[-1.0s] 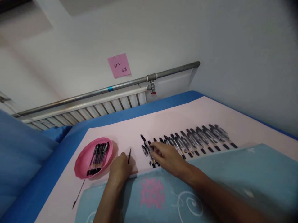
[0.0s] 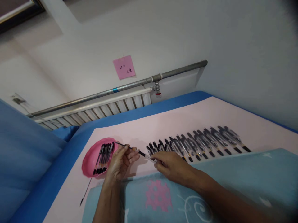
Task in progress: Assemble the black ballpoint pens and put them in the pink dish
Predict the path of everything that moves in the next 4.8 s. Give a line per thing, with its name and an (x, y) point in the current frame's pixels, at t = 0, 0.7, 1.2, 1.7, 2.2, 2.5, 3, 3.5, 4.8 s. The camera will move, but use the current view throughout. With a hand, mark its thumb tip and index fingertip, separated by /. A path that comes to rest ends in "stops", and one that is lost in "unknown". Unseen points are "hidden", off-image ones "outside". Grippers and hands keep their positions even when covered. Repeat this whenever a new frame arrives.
clear pen barrel with black grip: (149, 158) (150, 159) (149, 158) (150, 159) (149, 160) (150, 160) (149, 159) (149, 159) (153, 148)
thin black ink refill: (126, 146) (128, 146) (128, 146) (127, 145) (127, 145) (127, 145) (127, 146) (127, 146) (143, 138)
left hand: (129, 146)/(129, 146) (131, 146)/(130, 147) (131, 146)/(129, 146) (131, 146)/(129, 146) (131, 145)/(129, 146) (131, 146)/(129, 146) (131, 146)/(129, 147) (131, 146)/(129, 147) (151, 161)/(152, 162)
right hand: (159, 164)/(154, 165) (160, 163)/(153, 162) (159, 163)/(151, 160) (158, 163)/(153, 162) (158, 163)/(152, 163) (159, 163)/(152, 163) (158, 163)/(153, 164) (158, 163)/(151, 161) (159, 153)/(153, 151)

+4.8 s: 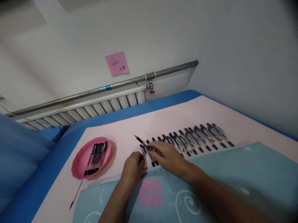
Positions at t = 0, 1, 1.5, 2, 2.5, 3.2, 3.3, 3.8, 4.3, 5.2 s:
clear pen barrel with black grip: (146, 146) (145, 155) (144, 154) (141, 155) (140, 152) (141, 151) (141, 150) (142, 154) (152, 140) (141, 152)
thin black ink refill: (136, 137) (133, 152) hidden hidden hidden hidden hidden hidden hidden hidden
small silver pen tip: hidden (130, 151) (131, 148) (130, 147) hidden hidden hidden hidden (139, 133) hidden
clear and black pen cap: (142, 150) (142, 150) (142, 150) (142, 150) (142, 150) (142, 150) (142, 150) (142, 150) (142, 150) (121, 145)
left hand: (144, 159)/(145, 160) (130, 151)/(131, 147) (130, 147)/(129, 147) (131, 146)/(130, 145) (127, 145)/(126, 145) (128, 146)/(126, 146) (129, 145)/(126, 145) (130, 146)/(129, 147) (142, 149)/(143, 146) (124, 146)/(122, 145)
right hand: (152, 151)/(146, 149) (154, 156)/(148, 158) (150, 157)/(146, 156) (147, 158)/(142, 159) (148, 158)/(144, 153) (148, 156)/(146, 152) (149, 153)/(148, 155) (148, 158)/(146, 154) (155, 142)/(154, 145) (149, 153)/(147, 156)

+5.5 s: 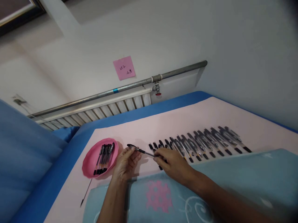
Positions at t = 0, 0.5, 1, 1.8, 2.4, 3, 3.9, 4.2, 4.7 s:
clear pen barrel with black grip: (149, 154) (140, 150) (102, 153) (99, 160) stops
clear and black pen cap: (133, 147) (130, 138) (102, 146) (102, 150) stops
clear pen barrel with black grip: (151, 147) (151, 147) (151, 147) (149, 151) (147, 153) (158, 153) (159, 156) (158, 150) (159, 147)
thin black ink refill: hidden hidden hidden hidden (154, 156) (154, 156) (152, 154) (152, 154) (147, 154)
left hand: (135, 148)/(133, 147) (137, 145)/(137, 143) (102, 152)/(102, 152) (156, 155)/(154, 153) (146, 159)/(145, 154) (154, 152)/(154, 151) (154, 160)/(151, 156) (153, 158)/(150, 158) (145, 159)/(144, 163)
right hand: (156, 157)/(155, 160) (152, 159)/(149, 153) (155, 158)/(152, 160) (165, 144)/(161, 145) (165, 145)/(161, 147) (160, 153)/(156, 153) (163, 162)/(160, 159) (164, 155)/(161, 151) (166, 154)/(161, 149)

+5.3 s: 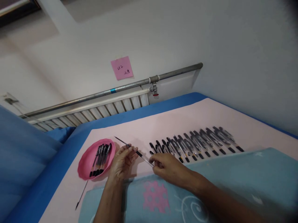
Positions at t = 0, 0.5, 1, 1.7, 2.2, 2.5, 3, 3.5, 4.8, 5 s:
clear pen barrel with black grip: (147, 160) (146, 160) (147, 160) (147, 158) (146, 158) (147, 158) (146, 156) (147, 154) (147, 154) (152, 148)
thin black ink refill: (126, 144) (126, 144) (126, 145) (125, 144) (124, 145) (124, 145) (121, 145) (119, 147) (125, 140) (139, 129)
left hand: (132, 148)/(130, 145) (133, 149)/(131, 147) (134, 149)/(130, 150) (133, 148)/(130, 148) (133, 147)/(130, 148) (133, 149)/(131, 148) (130, 148)/(129, 147) (129, 150)/(130, 147) (131, 153)/(132, 145) (139, 155)/(141, 154)
right hand: (158, 167)/(152, 168) (159, 165)/(152, 166) (158, 165)/(153, 166) (158, 164)/(150, 163) (157, 163)/(149, 162) (158, 163)/(150, 162) (155, 159)/(148, 159) (153, 156)/(147, 155) (152, 155)/(147, 155) (156, 150)/(152, 147)

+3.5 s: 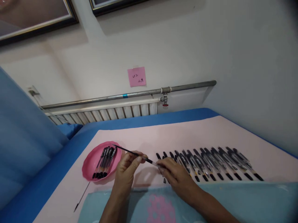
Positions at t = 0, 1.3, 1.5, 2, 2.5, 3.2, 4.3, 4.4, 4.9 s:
clear pen barrel with black grip: (156, 165) (156, 164) (163, 159) (164, 157) (161, 158) (153, 167) stops
thin black ink refill: (129, 152) (134, 146) (150, 138) (154, 142) (150, 144) hidden hidden hidden hidden
small silver pen tip: (164, 180) (164, 180) (164, 180) (166, 180) (147, 163) (139, 154) (143, 156) (143, 156) hidden
left hand: (140, 157)/(141, 154) (142, 161)/(142, 152) (148, 164)/(150, 163) (165, 179)/(163, 182) (149, 162)/(145, 165) (138, 154)/(136, 152) (142, 154)/(140, 154) (143, 155)/(141, 154) (141, 153)/(139, 153)
right hand: (162, 167)/(156, 166) (162, 167)/(156, 165) (167, 161)/(162, 158) (169, 161)/(164, 156) (167, 164)/(162, 160) (162, 173)/(157, 173) (161, 174)/(157, 174) (161, 173)/(157, 173) (158, 175)/(156, 166)

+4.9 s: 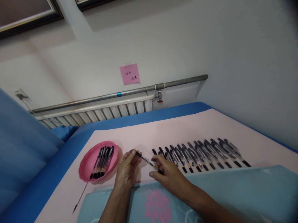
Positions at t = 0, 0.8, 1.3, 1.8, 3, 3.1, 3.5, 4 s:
clear pen barrel with black grip: (147, 161) (149, 159) (151, 161) (154, 161) (151, 161) (151, 161) (150, 160) (94, 155)
clear and black pen cap: hidden hidden hidden hidden (129, 151) (131, 151) (140, 152) (93, 143)
left hand: (136, 151)/(134, 151) (135, 151)/(134, 151) (139, 152)/(136, 152) (142, 151)/(140, 153) (129, 151)/(128, 150) (130, 152)/(129, 150) (145, 154)/(144, 155) (96, 147)/(93, 142)
right hand: (153, 170)/(151, 162) (156, 163)/(155, 167) (155, 167)/(153, 161) (157, 163)/(157, 167) (157, 163)/(156, 167) (157, 163)/(156, 167) (154, 163)/(154, 164) (154, 167)/(151, 166)

